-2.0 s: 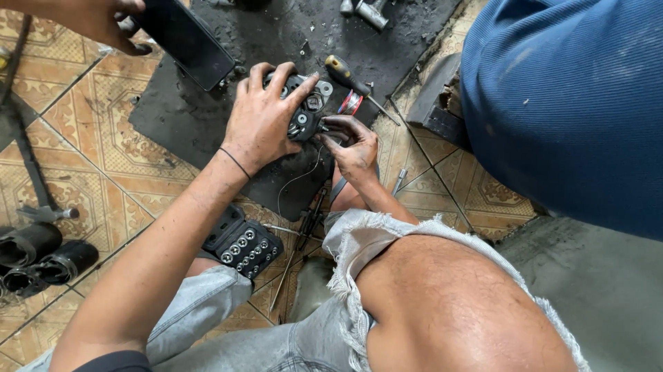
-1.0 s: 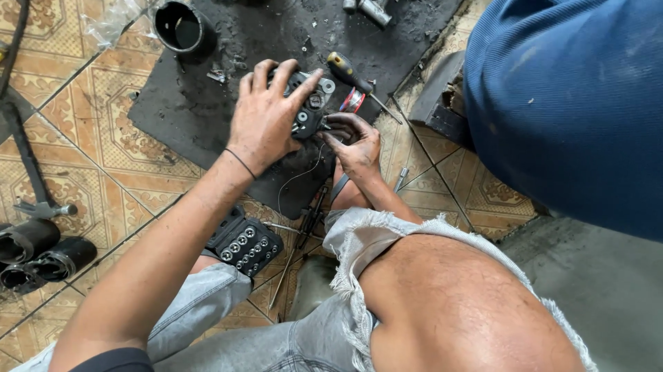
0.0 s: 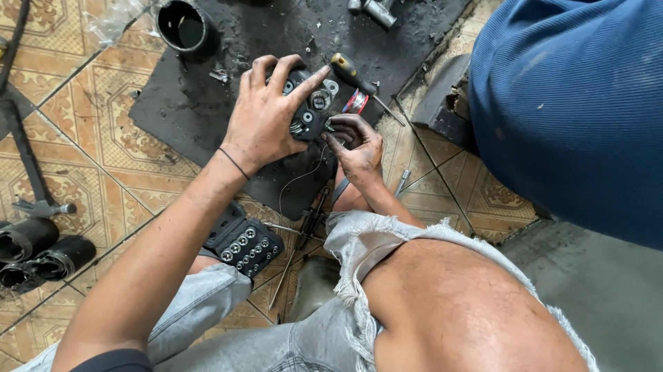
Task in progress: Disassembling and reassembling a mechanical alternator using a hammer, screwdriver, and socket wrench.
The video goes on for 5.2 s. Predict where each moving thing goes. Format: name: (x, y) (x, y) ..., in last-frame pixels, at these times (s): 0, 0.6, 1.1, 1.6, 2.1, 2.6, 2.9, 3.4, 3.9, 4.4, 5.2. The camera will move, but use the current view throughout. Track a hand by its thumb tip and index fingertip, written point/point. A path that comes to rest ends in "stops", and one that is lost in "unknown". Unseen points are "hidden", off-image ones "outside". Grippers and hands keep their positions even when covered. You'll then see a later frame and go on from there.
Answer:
alternator with black rear cover: (304, 104) (301, 105) (300, 104) (300, 104) (300, 105) (300, 103) (301, 101) (301, 100) (301, 104) (291, 102) (285, 102)
left hand: (292, 142)/(324, 68) (283, 146)/(311, 66) (282, 144)/(309, 67) (283, 144)/(310, 69) (283, 146)/(319, 70) (291, 141)/(324, 70) (292, 138)/(326, 71) (299, 139)/(330, 71) (299, 141)/(305, 61) (216, 80)/outside (289, 62)/(342, 17)
right hand: (323, 140)/(331, 121) (335, 127)/(333, 119) (340, 116)/(335, 124) (329, 136)/(331, 117) (325, 137)/(327, 118) (325, 138)/(330, 119) (328, 134)/(329, 118) stops

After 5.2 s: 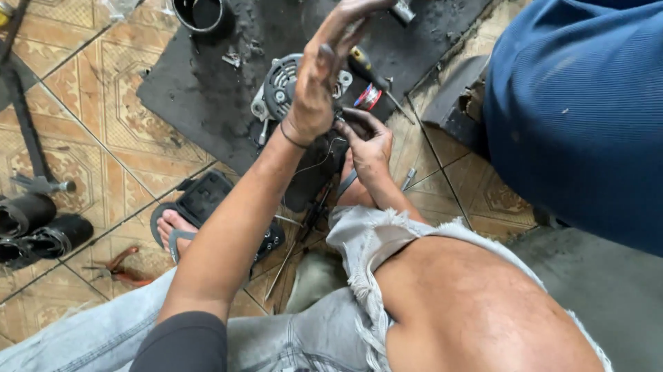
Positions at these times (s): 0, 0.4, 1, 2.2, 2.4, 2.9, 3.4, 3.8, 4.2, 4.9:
alternator with black rear cover: (294, 91) (290, 92) (290, 96) (217, 108) (217, 108) (254, 108) (260, 119) (259, 123) (263, 135) (256, 135)
left hand: (325, 56)/(379, 10) (315, 79)/(358, 23) (343, 85)/(355, 51) (133, 81)/(176, 39) (165, 78)/(193, 43) (306, 142)/(272, 76) (305, 145)/(272, 76) (308, 147)/(273, 76) stops
right hand: (340, 129)/(345, 112) (338, 127)/(343, 108) (336, 128)/(340, 110) (208, 103)/(186, 59) (229, 76)/(215, 35) outside outside (310, 30)/(304, 16) (283, 105)/(278, 99) (284, 103)/(276, 98)

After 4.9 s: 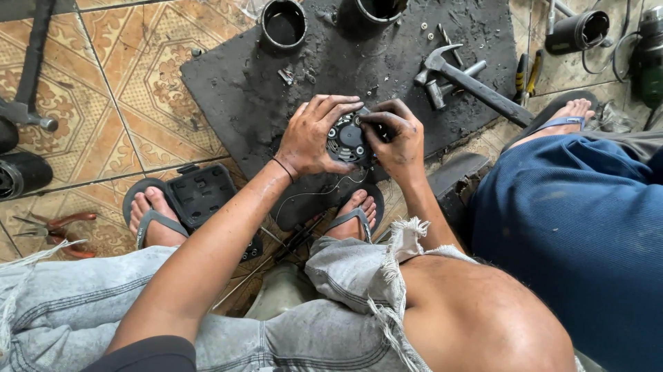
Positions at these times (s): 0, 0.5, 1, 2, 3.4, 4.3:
alternator with black rear cover: (348, 137) (350, 136) (357, 131) (381, 131) (371, 139) (366, 141)
left hand: (357, 170)/(362, 106) (358, 168)/(363, 105) (362, 158)/(363, 114) (379, 122)/(380, 117) (359, 172)/(377, 106) (356, 176)/(374, 106)
right hand: (361, 126)/(361, 119) (356, 135)/(366, 123) (433, 50)/(438, 41) (372, 159)/(373, 152) (367, 153)/(369, 147) (363, 168)/(375, 150)

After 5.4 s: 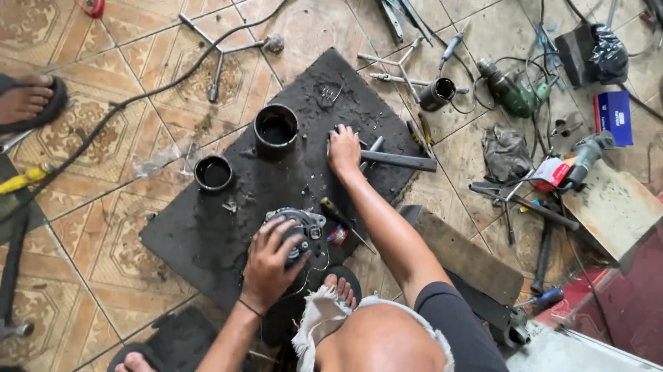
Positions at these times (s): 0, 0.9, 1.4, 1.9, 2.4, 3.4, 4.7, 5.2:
alternator with black rear cover: (292, 234) (285, 230) (276, 240) (276, 238) (272, 240) (269, 236) (271, 237) (275, 237)
left hand: (308, 255)/(302, 235) (307, 242)/(303, 239) (298, 250)/(296, 246) (297, 246)/(291, 244) (292, 244)/(287, 243) (292, 242)/(284, 238) (307, 250)/(263, 213) (307, 259)/(261, 218)
right hand: (331, 142)/(331, 135) (297, 196)/(299, 190) (313, 197)/(311, 190) (287, 237)/(288, 229) (292, 228)/(292, 222) (293, 230)/(292, 223) (271, 238)/(268, 231) (290, 236)/(280, 228)

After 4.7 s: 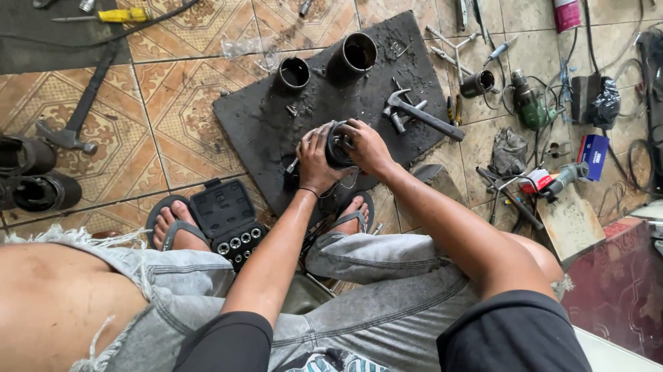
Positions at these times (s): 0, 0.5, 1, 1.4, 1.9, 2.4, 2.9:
right hand: (340, 144)/(339, 138) (345, 154)/(340, 144) (342, 151)/(345, 146) (341, 154)/(345, 147) (348, 153)/(348, 144) (355, 156)/(351, 146) (376, 131)/(362, 123)

